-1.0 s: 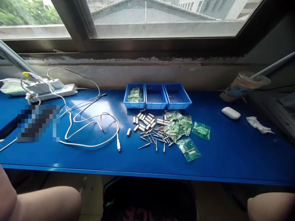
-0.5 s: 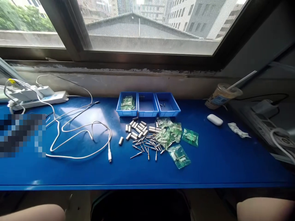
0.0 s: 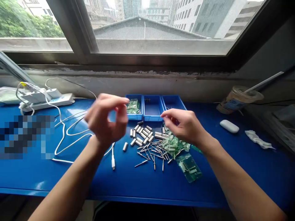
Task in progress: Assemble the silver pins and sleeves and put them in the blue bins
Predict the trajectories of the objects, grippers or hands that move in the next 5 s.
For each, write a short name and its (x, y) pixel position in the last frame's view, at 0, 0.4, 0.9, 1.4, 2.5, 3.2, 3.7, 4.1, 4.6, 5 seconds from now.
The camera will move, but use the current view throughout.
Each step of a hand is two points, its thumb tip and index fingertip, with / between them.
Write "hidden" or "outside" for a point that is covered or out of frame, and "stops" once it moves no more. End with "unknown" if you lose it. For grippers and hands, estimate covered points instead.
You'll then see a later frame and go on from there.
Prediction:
small green plastic bag of metal parts: (172, 128) (172, 128) (172, 128) (172, 128) (172, 128) (172, 128) (172, 128) (172, 128) (173, 126) (166, 119)
left hand: (139, 111)/(145, 107) (152, 133)/(155, 129) (152, 132)/(150, 133) (153, 137)/(152, 137) (153, 137)/(153, 135) (149, 124)/(148, 121) (151, 130)/(152, 125) (150, 130)/(152, 124) (151, 132)/(153, 126) (153, 133)/(155, 122)
right hand: (165, 118)/(161, 119) (157, 135)/(157, 134) (159, 146)/(159, 146) (156, 148)/(157, 148) (156, 144)/(158, 145) (158, 130)/(153, 128) (170, 120)/(174, 128) (180, 106)/(181, 111) (178, 133)/(168, 124) (171, 122)/(169, 121)

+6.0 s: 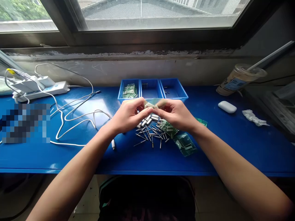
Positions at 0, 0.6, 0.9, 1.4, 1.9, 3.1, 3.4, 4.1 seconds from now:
small green plastic bag of metal parts: (152, 104) (152, 103) (152, 102) (154, 107) (152, 103) (126, 83) (130, 90) (130, 90)
left hand: (154, 109)/(144, 113) (150, 108)/(144, 112) (152, 108)/(144, 112) (153, 110)/(147, 112) (151, 108)/(141, 115) (119, 85)/(119, 86) (123, 97)/(126, 97) (147, 108)/(149, 106)
right hand: (151, 113)/(153, 113) (150, 115)/(152, 115) (151, 115)/(154, 115) (150, 115)/(158, 115) (150, 115)/(156, 115) (153, 126)/(153, 116) (152, 125)/(151, 117) (154, 119)/(151, 116)

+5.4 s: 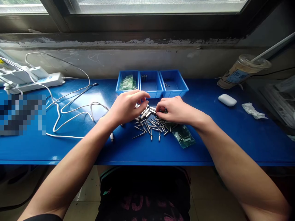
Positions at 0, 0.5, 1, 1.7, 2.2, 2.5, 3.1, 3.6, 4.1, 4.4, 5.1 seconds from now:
small green plastic bag of metal parts: hidden hidden (164, 114) (172, 108) (160, 99) (158, 99) (150, 90) (149, 92) (149, 95) (150, 96) (150, 99)
left hand: (147, 102)/(150, 100) (147, 103)/(150, 100) (146, 102)/(149, 100) (147, 102)/(150, 100) (153, 110)/(153, 90) (157, 112)/(152, 105) (155, 98)/(150, 96) (155, 99)/(147, 100) (157, 101)/(148, 101) (156, 100)/(149, 102) (153, 104)/(149, 103)
right hand: (157, 112)/(157, 114) (153, 113)/(156, 114) (156, 118)/(159, 113) (172, 107)/(167, 105) (170, 95)/(168, 96) (168, 98)/(168, 100) (153, 99)/(153, 99) (150, 101)/(152, 101) (148, 105)/(153, 106) stops

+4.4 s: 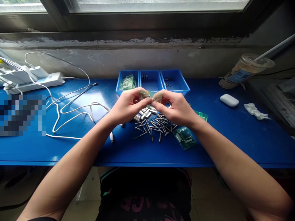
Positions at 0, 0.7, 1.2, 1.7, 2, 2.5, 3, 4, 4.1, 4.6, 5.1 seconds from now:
left hand: (157, 101)/(150, 102) (154, 104)/(149, 103) (159, 106)/(149, 103) (158, 102)/(149, 102) (158, 102)/(148, 103) (154, 100)/(148, 102) (154, 101)/(148, 103) (154, 102)/(146, 103) (153, 103)/(147, 104) stops

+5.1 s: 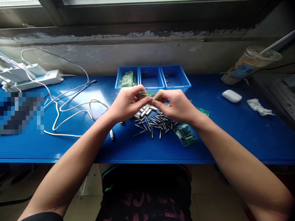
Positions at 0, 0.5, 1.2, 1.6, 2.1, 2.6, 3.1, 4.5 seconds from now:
small green plastic bag of metal parts: (150, 94) (150, 93) (151, 90) (151, 83) (149, 86) (151, 86) (151, 86) (142, 74)
left hand: (152, 100)/(145, 102) (151, 98)/(146, 100) (148, 95)/(149, 89) (140, 85)/(147, 84) (144, 88)/(144, 87) (143, 90)/(145, 89) (153, 94)/(144, 74) (142, 80)/(142, 81)
right hand: (147, 105)/(153, 106) (147, 105)/(153, 106) (155, 92)/(151, 87) (159, 93)/(152, 82) (158, 94)/(152, 87) (155, 91)/(153, 84) (151, 94)/(153, 94) (159, 96)/(151, 82)

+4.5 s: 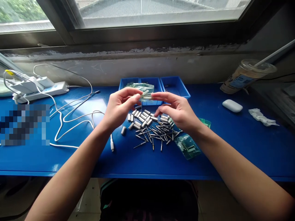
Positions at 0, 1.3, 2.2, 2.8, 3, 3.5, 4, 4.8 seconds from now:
small green plastic bag of metal parts: (142, 90) (128, 93) stops
left hand: (142, 96)/(142, 95) (136, 100)/(133, 90) (145, 106)/(146, 103) (151, 112)/(151, 111) (150, 112)/(147, 112) (151, 112)/(143, 113) (148, 114)/(141, 117) (146, 116)/(141, 118)
right hand: (159, 109)/(151, 96) (160, 113)/(155, 112) (159, 111)/(156, 112) (152, 110)/(151, 109) (153, 105)/(153, 111) (163, 101)/(152, 104) (144, 115)/(150, 114) (145, 116)/(148, 116)

